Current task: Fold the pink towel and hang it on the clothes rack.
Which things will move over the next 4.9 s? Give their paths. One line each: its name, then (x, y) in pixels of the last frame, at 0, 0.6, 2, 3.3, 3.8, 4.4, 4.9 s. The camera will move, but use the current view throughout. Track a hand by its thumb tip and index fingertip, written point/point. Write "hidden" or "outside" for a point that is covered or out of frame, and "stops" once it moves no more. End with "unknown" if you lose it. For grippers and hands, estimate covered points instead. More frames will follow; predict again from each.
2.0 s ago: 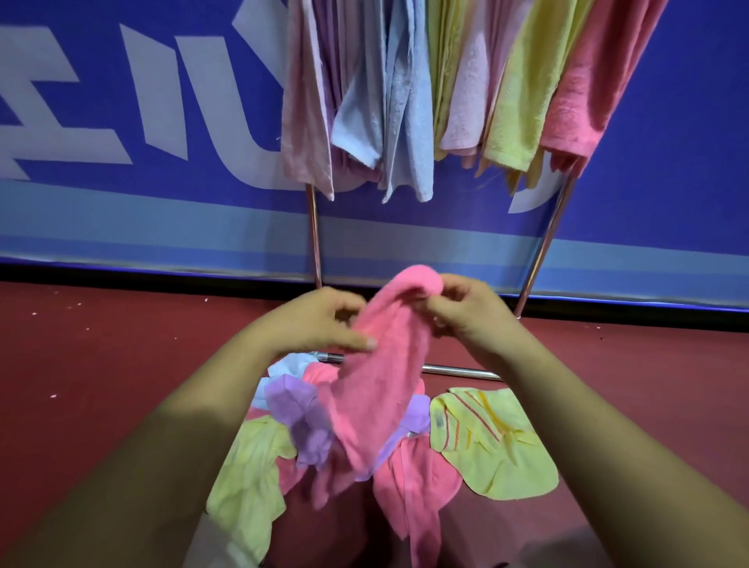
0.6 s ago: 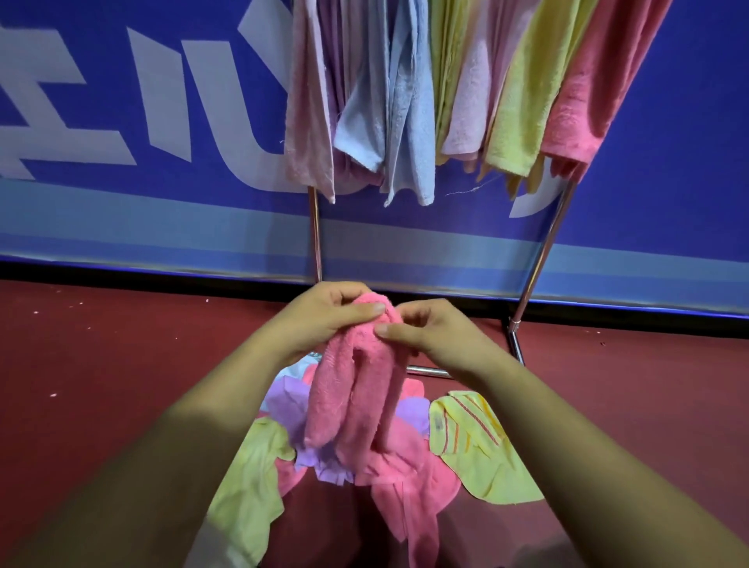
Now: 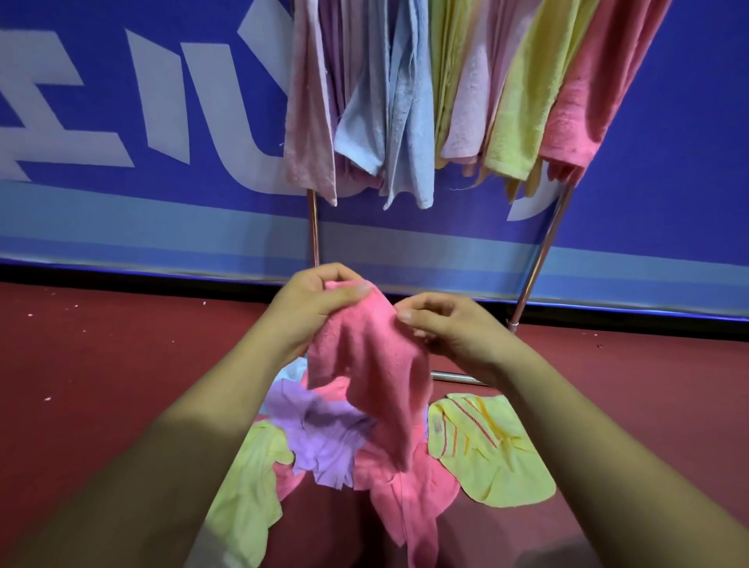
pink towel: (377, 357) (391, 380) (388, 395) (441, 229) (446, 236) (493, 258) (446, 271)
left hand: (370, 292)/(365, 293) (377, 313)/(380, 309) (388, 322)/(384, 333) outside outside outside outside
right hand: (393, 320)/(394, 318) (391, 314)/(392, 320) (390, 322)/(393, 321) outside outside outside outside

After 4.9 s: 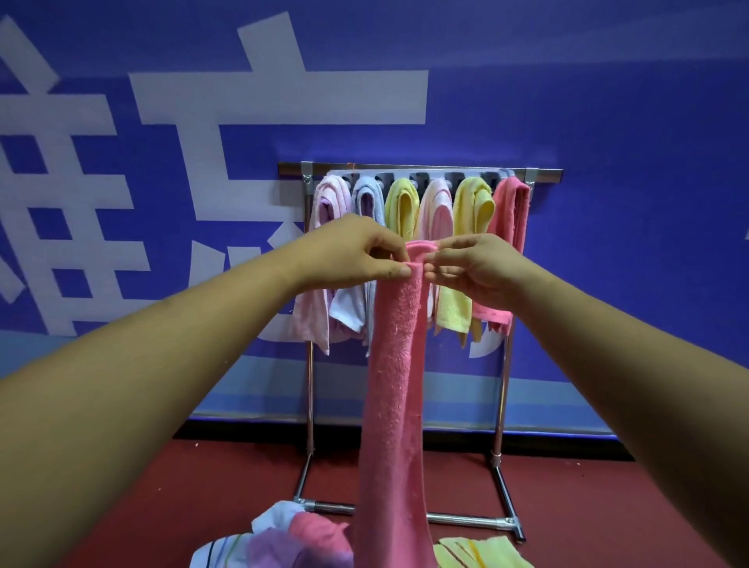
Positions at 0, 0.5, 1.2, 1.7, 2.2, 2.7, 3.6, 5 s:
pink towel: (393, 410) (369, 405) (405, 419) (389, 407) (383, 409) (417, 405) (417, 416) (426, 396)
left hand: (412, 270)/(406, 275) (402, 249)/(395, 252) (386, 300)/(394, 296) (402, 267)/(390, 257) (383, 250)/(379, 251) (412, 327)/(414, 324) (414, 322)/(409, 334) (415, 314)/(415, 295)
right hand: (431, 262)/(423, 258) (397, 256)/(394, 261) (422, 273)/(425, 280) (428, 252)/(428, 259) (406, 303)/(417, 311) (437, 255)/(430, 260) (420, 281)/(415, 285) (441, 289)/(435, 290)

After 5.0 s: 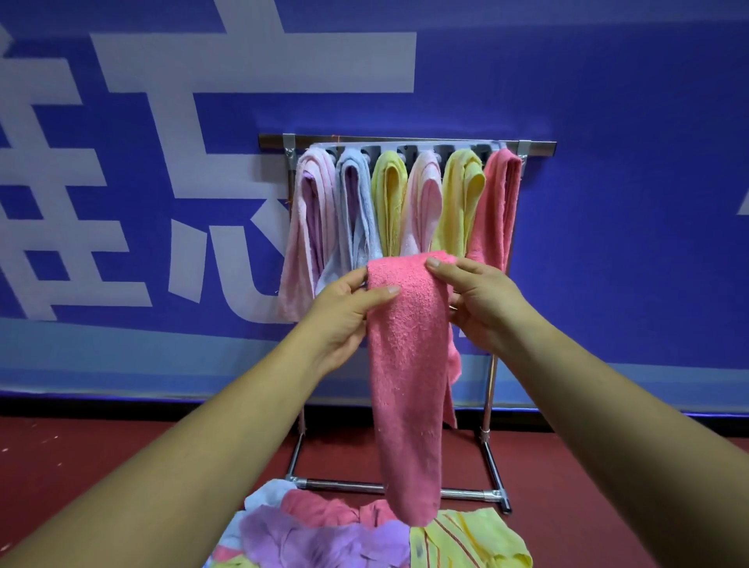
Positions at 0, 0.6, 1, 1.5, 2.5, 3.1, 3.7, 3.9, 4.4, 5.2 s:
pink towel: (410, 375) (429, 360) (429, 302) (402, 282) (376, 242) (375, 243) (376, 252) (378, 249) (383, 247) (393, 239)
left hand: (398, 291)/(399, 272) (416, 247)/(419, 243) (436, 214)/(449, 213) (407, 192)/(402, 218) (378, 140)/(372, 137) (386, 149)/(389, 151) (398, 137)/(406, 161) (396, 134)/(407, 160) (364, 152)/(393, 178) (382, 195)/(406, 216)
right hand: (426, 265)/(420, 266) (446, 246)/(440, 251) (446, 190)/(427, 208) (436, 176)/(433, 191) (398, 148)/(408, 157) (397, 163)/(398, 175) (393, 243)/(385, 262) (417, 231)/(420, 246) (390, 134)/(377, 163) (398, 133)/(380, 162)

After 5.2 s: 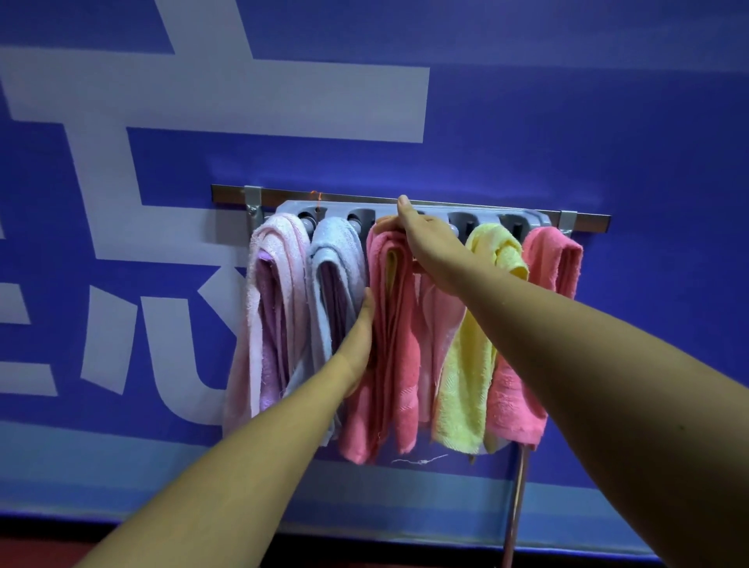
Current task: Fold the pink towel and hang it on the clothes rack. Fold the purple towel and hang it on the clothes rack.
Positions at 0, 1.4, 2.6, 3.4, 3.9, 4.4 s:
pink towel: (389, 345) (375, 395) stops
left hand: (375, 283)/(408, 308) (333, 419)/(320, 455) outside outside outside outside
right hand: (401, 197)/(373, 234) (417, 433)/(428, 417) outside outside outside outside

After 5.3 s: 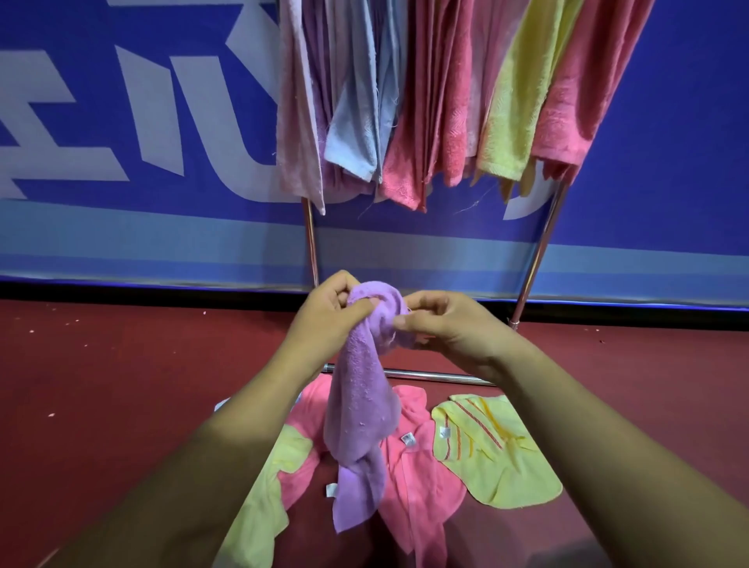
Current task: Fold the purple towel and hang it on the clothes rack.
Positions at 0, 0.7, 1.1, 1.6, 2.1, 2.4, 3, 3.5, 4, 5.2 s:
purple towel: (360, 398) (375, 411) (365, 387) (380, 415) (373, 380) (381, 402) (371, 411) (380, 417) (364, 411) (412, 302)
left hand: (372, 302)/(361, 302) (375, 284)/(373, 296) (293, 249)/(296, 264) (378, 327)/(387, 330) (342, 296)/(352, 284) (358, 304)/(367, 298) (382, 304)/(389, 303) (391, 309)/(392, 308) (387, 299)/(384, 302) (341, 67)/(340, 67)
right hand: (392, 327)/(394, 321) (386, 334)/(399, 340) (440, 344)/(443, 357) (390, 318)/(396, 327) (439, 281)/(439, 292) (434, 287)/(437, 298) (412, 303)/(404, 299) (410, 300)/(420, 313) (385, 308)/(383, 314) (531, 85)/(536, 85)

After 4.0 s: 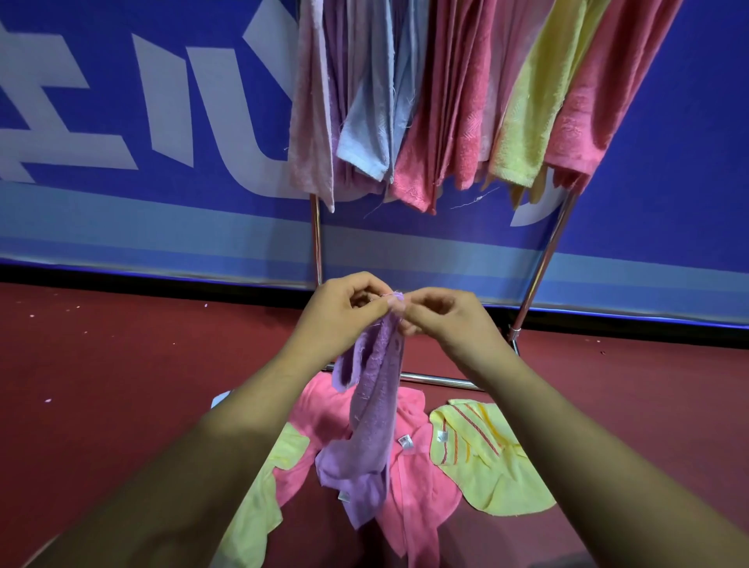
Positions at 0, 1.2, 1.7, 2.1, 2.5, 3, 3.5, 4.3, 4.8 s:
purple towel: (370, 410) (417, 295) (457, 267) (480, 291) (517, 299) (488, 292) (459, 302) (495, 310) (453, 304)
left hand: (395, 299)/(392, 302) (368, 62)/(368, 62) outside outside outside outside outside (479, 12)/(433, 49) outside
right hand: (393, 308)/(391, 314) (557, 89)/(564, 90) outside (636, 8)/outside outside outside outside (540, 48)/(548, 28) (553, 17)/outside

